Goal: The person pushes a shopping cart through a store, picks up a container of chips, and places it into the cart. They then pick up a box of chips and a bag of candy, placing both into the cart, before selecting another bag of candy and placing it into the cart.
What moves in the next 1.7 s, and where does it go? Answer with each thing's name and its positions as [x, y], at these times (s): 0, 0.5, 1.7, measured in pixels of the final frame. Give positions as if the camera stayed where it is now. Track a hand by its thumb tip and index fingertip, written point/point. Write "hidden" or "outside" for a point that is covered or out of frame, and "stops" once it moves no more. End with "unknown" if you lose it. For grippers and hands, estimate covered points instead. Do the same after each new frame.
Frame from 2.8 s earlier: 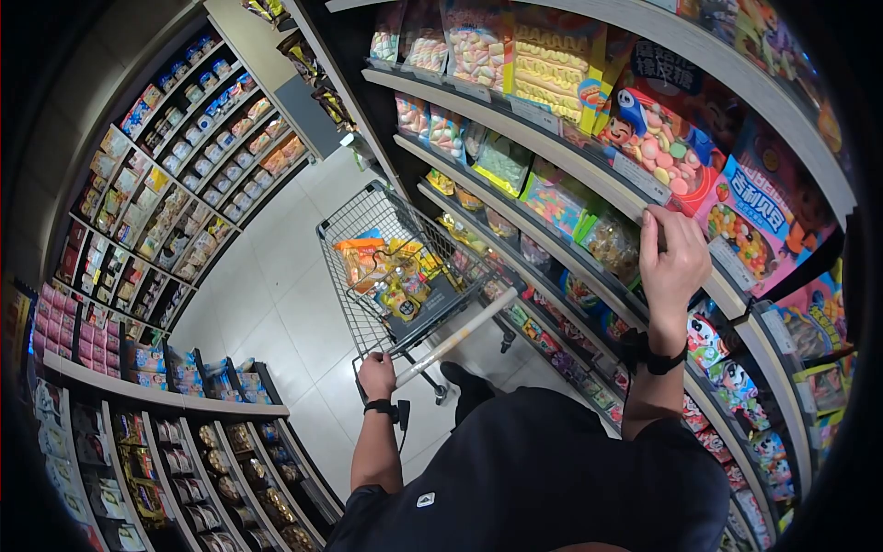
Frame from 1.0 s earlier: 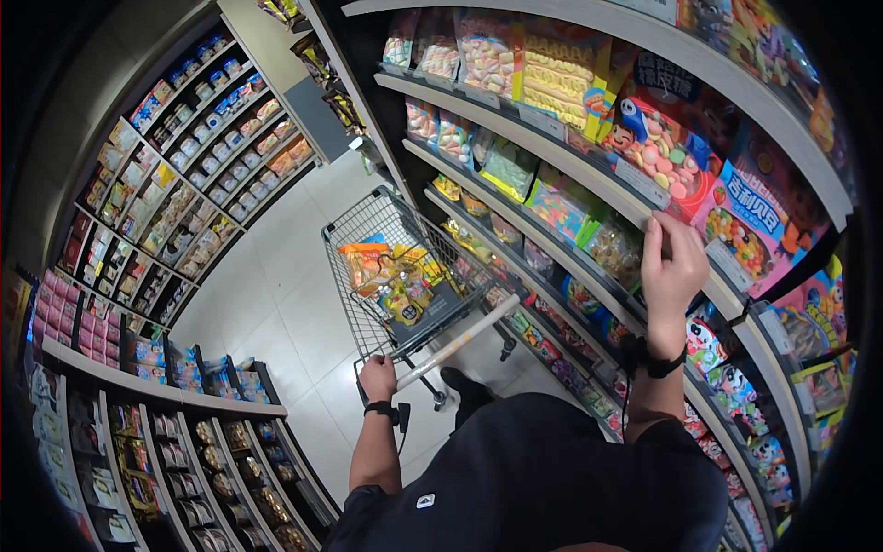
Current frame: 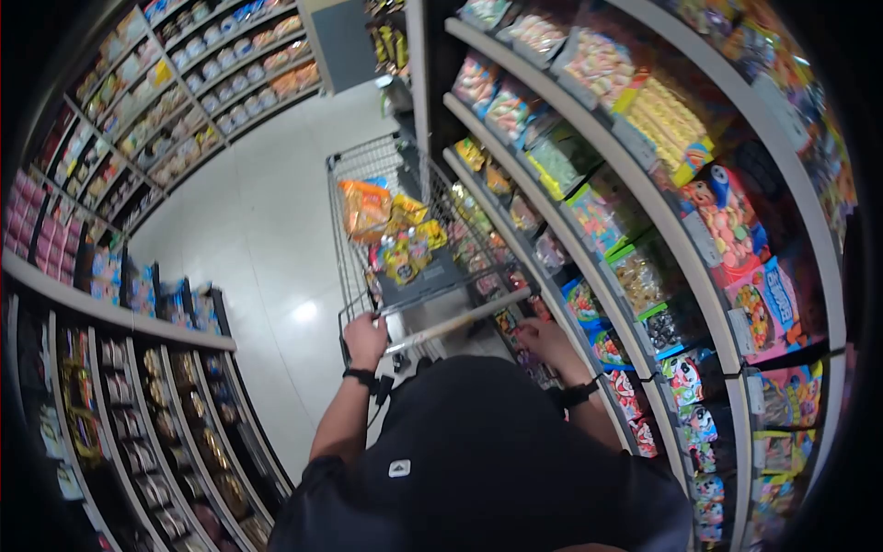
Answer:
wire shopping cart: [404, 237] [391, 242] [381, 217]
left hand: [382, 317]/[376, 318] [383, 317]/[377, 317] [368, 296]/[363, 294]
right hand: [521, 336]/[522, 328] [475, 292]/[476, 288] [461, 270]/[464, 275]

